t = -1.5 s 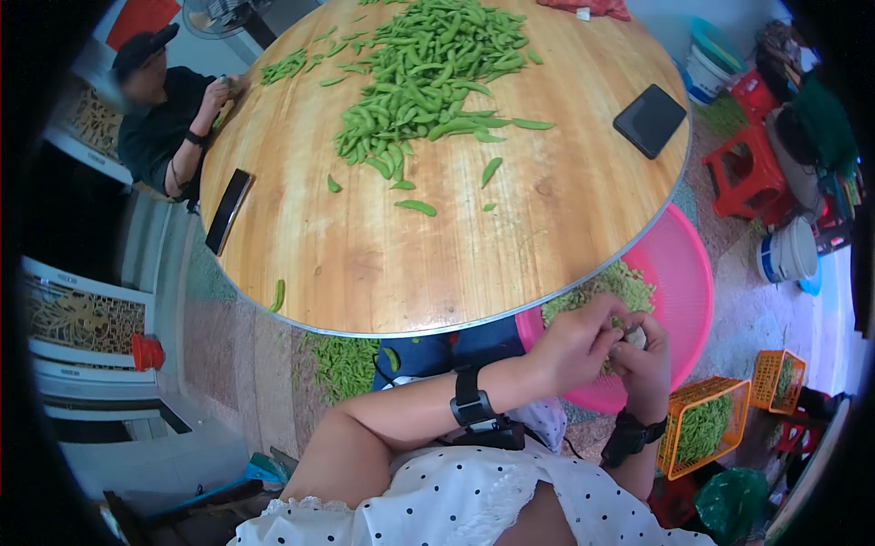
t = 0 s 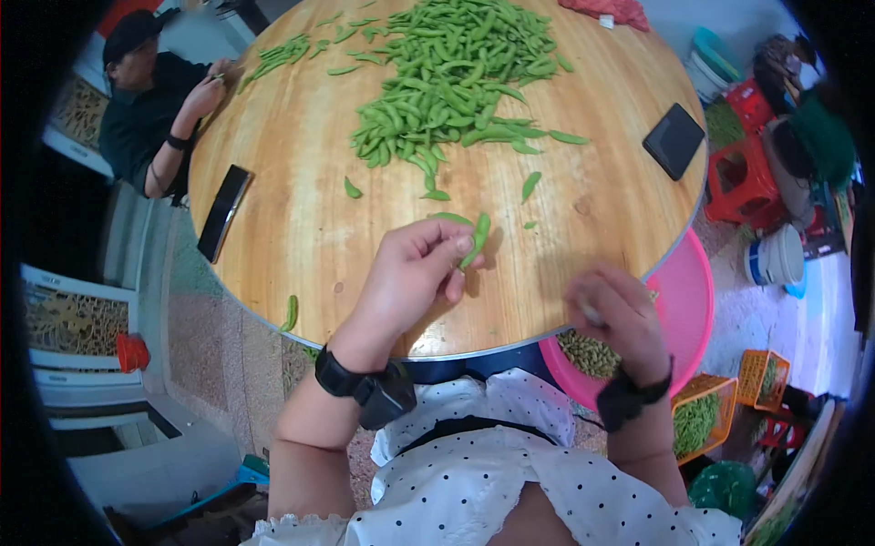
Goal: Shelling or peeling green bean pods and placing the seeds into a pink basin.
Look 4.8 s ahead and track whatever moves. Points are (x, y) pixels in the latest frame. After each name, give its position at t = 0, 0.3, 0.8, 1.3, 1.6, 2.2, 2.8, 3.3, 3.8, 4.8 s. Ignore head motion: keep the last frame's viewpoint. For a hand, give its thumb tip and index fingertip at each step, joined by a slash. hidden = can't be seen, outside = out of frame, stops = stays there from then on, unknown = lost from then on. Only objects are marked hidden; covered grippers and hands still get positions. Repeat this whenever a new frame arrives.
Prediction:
green bean pod: (477, 239) (516, 279) (539, 288) (556, 285) (572, 298) (626, 341) (622, 349) (614, 359) hidden hidden
left hand: (472, 239)/(479, 241) (506, 297)/(508, 288) (526, 307)/(528, 294) (544, 305)/(546, 288) (555, 291)/(560, 299) (605, 344)/(606, 347) (600, 353)/(610, 331) (599, 356)/(606, 347) (392, 357)/(378, 347) (498, 296)/(504, 285)
right hand: (590, 278)/(571, 294) (534, 280)/(526, 296) (555, 287)/(548, 310) (564, 291)/(558, 313) (580, 309)/(573, 325) (617, 354)/(619, 337) (656, 344)/(659, 334) (610, 370)/(613, 361) (660, 322)/(658, 317) (524, 280)/(515, 304)

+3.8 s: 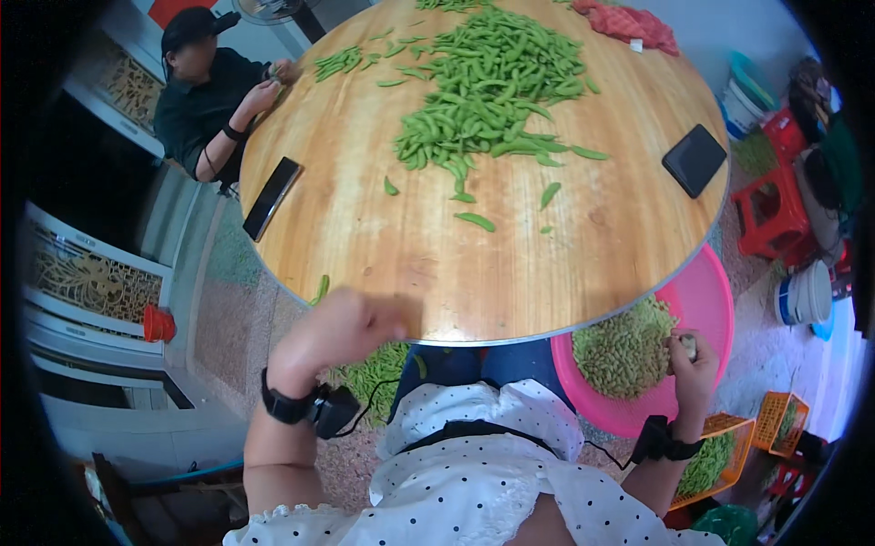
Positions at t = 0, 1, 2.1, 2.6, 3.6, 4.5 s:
green bean pod: hidden (516, 276) (559, 299) (609, 354) hidden hidden
short green bean pod: (390, 187) (390, 187) (390, 187) (390, 187) (390, 187) (537, 310)
left hand: (406, 337)/(396, 329) (508, 289)/(516, 281) (541, 295)/(550, 303) (602, 354)/(592, 370) (364, 275)/(374, 257) (522, 311)/(529, 298)
right hand: (674, 340)/(673, 335) (533, 276)/(524, 299) (561, 315)/(571, 311) (599, 364)/(609, 353) (671, 360)/(671, 360) (553, 294)/(534, 321)

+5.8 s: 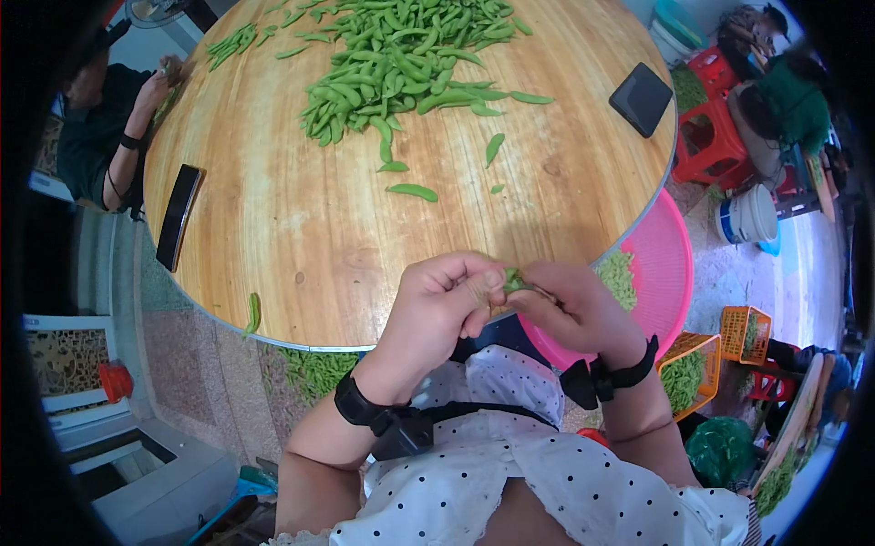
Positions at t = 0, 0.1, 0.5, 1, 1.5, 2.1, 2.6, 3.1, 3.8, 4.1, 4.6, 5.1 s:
short green bean pod: (513, 281) (527, 289) (531, 315) hidden hidden hidden hidden hidden hidden hidden hidden hidden
green bean pod: (386, 145) (386, 145) (386, 145) (385, 136) (500, 231) (475, 235) (488, 273) (496, 276) (502, 277) (508, 284) (459, 341) hidden
left hand: (498, 280)/(505, 279) (512, 290)/(518, 287) (520, 322)/(523, 322) (378, 160)/(359, 162) (473, 232)/(474, 218) (483, 250)/(489, 236) (485, 286)/(490, 267) (487, 289)/(488, 277) (496, 286)/(498, 278) (489, 275)/(500, 285) (449, 344)/(441, 333) (386, 172)/(375, 163)
right hand: (520, 299)/(525, 296) (526, 298)/(540, 285) (562, 306)/(572, 294) (655, 278)/(655, 284) (558, 262)/(560, 249) (536, 259)/(528, 252) (520, 256)/(506, 293) (518, 262)/(507, 296) (510, 285)/(511, 300) (510, 300)/(521, 298) (587, 307)/(583, 295) (642, 292)/(639, 281)

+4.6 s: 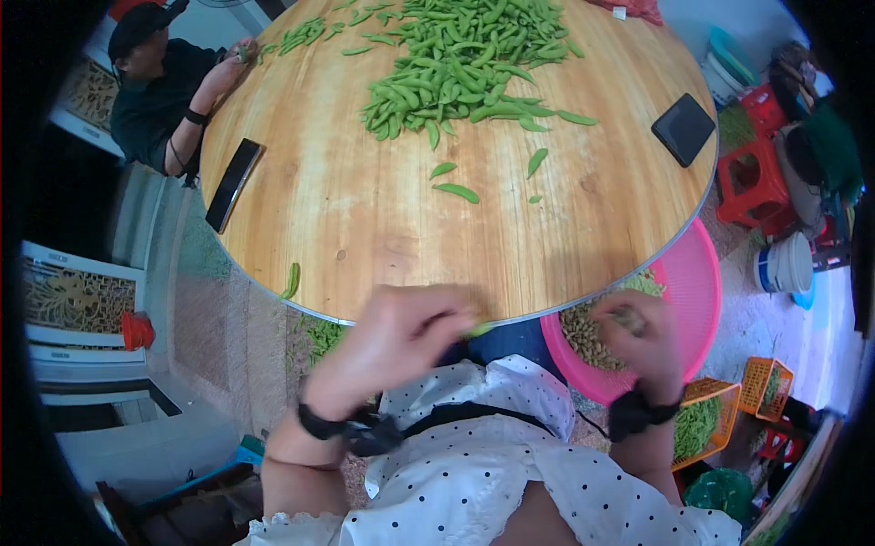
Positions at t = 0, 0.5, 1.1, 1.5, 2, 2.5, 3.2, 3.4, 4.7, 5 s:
short green bean pod: (443, 169) (439, 165) (547, 267) (540, 273) (538, 276) (551, 307) hidden hidden hidden hidden
curved green bean pod: (458, 191) (458, 191) (458, 191) (458, 191) (458, 191) (458, 191) (462, 187) (474, 196) (532, 266) (527, 280)
left hand: (469, 333)/(464, 323) (436, 171)/(427, 162) (540, 275)/(540, 267) (534, 282)/(524, 281) (522, 271)/(529, 275) (538, 310)/(542, 314) (448, 187)/(450, 174) (460, 203)/(462, 202) (510, 269)/(520, 275) (506, 268)/(523, 273)
right hand: (607, 323)/(604, 311) (663, 318)/(662, 307) (561, 270)/(555, 293) (562, 261)/(541, 299) (541, 292)/(545, 307) (549, 319)/(557, 308) (668, 306)/(662, 310) (651, 293)/(639, 297) (534, 287)/(536, 289) (536, 298)/(536, 300)

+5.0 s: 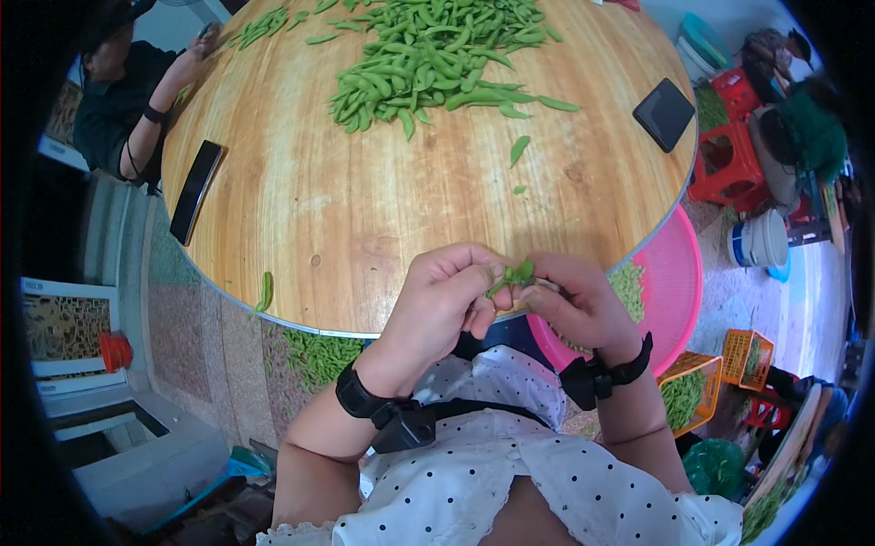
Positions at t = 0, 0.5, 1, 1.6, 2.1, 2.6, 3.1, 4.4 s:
curved green bean pod: (517, 276) (590, 302) (624, 311) (633, 305) (556, 298) (571, 312) (566, 313) (539, 293)
left hand: (495, 265)/(512, 268) (570, 301)/(575, 298) (613, 309)/(620, 287) (617, 311)/(625, 294) (560, 309)/(563, 296) (563, 315)/(565, 309) (560, 316)/(557, 311) (529, 282)/(532, 283)
right hand: (528, 294)/(527, 295) (607, 303)/(612, 290) (629, 327)/(635, 314) (648, 317)/(649, 306) (630, 317)/(624, 317) (591, 307)/(571, 335) (580, 308)/(563, 333) (549, 304)/(553, 310)

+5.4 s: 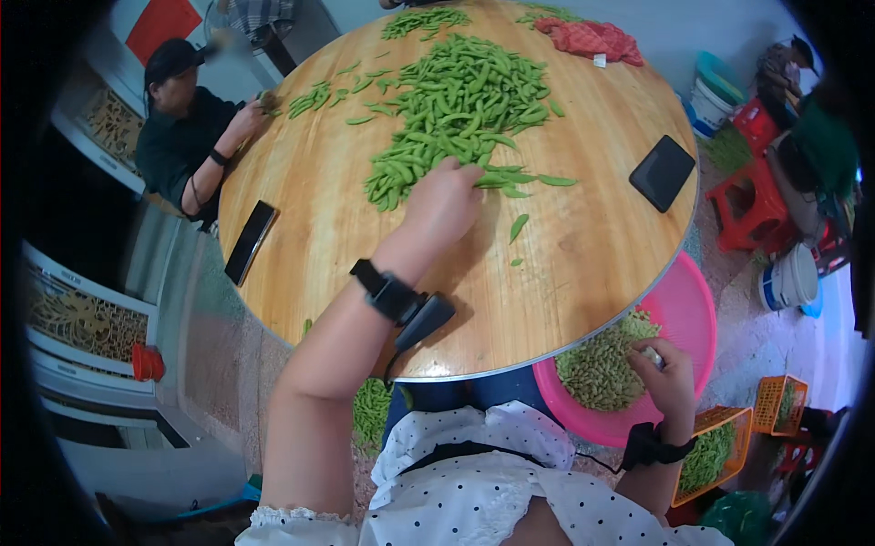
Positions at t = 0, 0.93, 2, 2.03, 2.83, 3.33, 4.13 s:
long green bean pod: (487, 177) (502, 307) (524, 315) (525, 316) (581, 361) (613, 378) (606, 378)
left hand: (473, 197)/(474, 183) (493, 321)/(505, 307) (524, 327)/(514, 315) (525, 328)/(515, 315) (572, 341)/(575, 361) (606, 370)/(599, 382) (595, 381)/(589, 389)
right hand: (635, 361)/(640, 352) (527, 299)/(508, 322) (544, 305)/(537, 329) (543, 307)/(536, 330) (584, 378)/(581, 376) (605, 388)/(620, 372) (624, 383)/(623, 373)

